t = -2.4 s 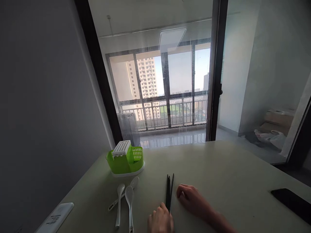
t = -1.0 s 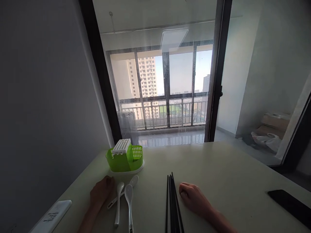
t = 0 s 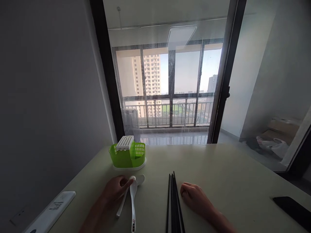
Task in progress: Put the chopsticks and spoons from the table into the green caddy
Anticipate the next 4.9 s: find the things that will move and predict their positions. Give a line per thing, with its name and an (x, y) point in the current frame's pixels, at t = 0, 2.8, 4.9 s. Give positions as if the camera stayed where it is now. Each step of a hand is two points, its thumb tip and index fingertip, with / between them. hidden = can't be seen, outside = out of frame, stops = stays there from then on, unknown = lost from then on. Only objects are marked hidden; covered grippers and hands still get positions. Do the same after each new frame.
bunch of white spoons: hidden (181, 195) (202, 191)
right hand: (186, 192)/(184, 199) (182, 200)/(177, 194) (193, 169)/(193, 169)

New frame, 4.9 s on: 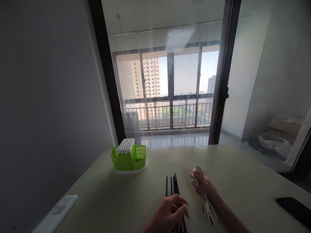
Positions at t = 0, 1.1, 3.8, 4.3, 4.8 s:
green utensil caddy: (129, 158) (129, 158) (159, 158) (173, 161) (176, 161)
bunch of white spoons: (204, 193) (202, 202) (205, 203) stops
left hand: (188, 207)/(188, 207) (178, 192)/(178, 202) (144, 163)/(144, 157) (157, 175)/(158, 165) (158, 181)/(163, 174)
right hand: (195, 171)/(194, 170) (193, 183)/(190, 178) (198, 173)/(197, 175) (196, 175)/(195, 165) (196, 175)/(192, 165)

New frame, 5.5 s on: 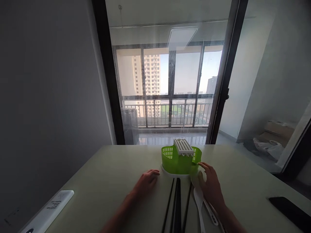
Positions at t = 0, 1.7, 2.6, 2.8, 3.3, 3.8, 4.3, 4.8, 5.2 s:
bundle of black chopsticks: (177, 206) (153, 216) (164, 213) stops
pair of black chopsticks: hidden hidden (179, 205) (178, 200) (183, 187) (187, 180) (190, 182) (191, 178) (182, 142)
left hand: (156, 178)/(161, 177) (165, 201)/(160, 204) (164, 193)/(160, 199) (163, 191)/(159, 198) (163, 185)/(159, 195) (166, 185)/(164, 192) stops
right hand: (200, 172)/(198, 164) (174, 206)/(170, 207) (178, 204)/(177, 202) (179, 202)/(177, 201) (178, 174)/(180, 180) (183, 179)/(187, 181) (188, 174)/(190, 177) (194, 159)/(196, 163) (187, 126)/(189, 130)

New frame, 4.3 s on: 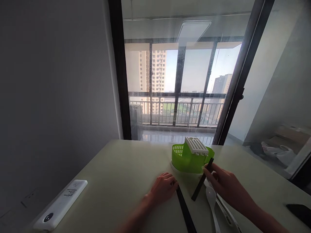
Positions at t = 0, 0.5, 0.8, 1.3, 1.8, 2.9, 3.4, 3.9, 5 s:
pair of black chopsticks: (203, 179) (204, 176) (196, 139) (182, 144) (183, 146) (183, 142) stops
pair of black chopsticks: hidden hidden hidden hidden hidden (187, 204) (186, 204) (190, 193) (181, 174)
left hand: (177, 182)/(175, 188) (176, 181)/(175, 187) (176, 181)/(174, 187) (176, 182)/(174, 188) (175, 180)/(174, 186) (172, 177)/(171, 185) (173, 178)/(172, 185) (172, 175)/(172, 184) (180, 188)/(181, 186)
right hand: (204, 171)/(205, 174) (214, 157)/(214, 161) (207, 123)/(207, 127) (181, 132)/(183, 137) (182, 137)/(181, 136) (188, 208)/(183, 204) (186, 204)/(183, 203) (183, 179)/(185, 185) (180, 163)/(184, 169)

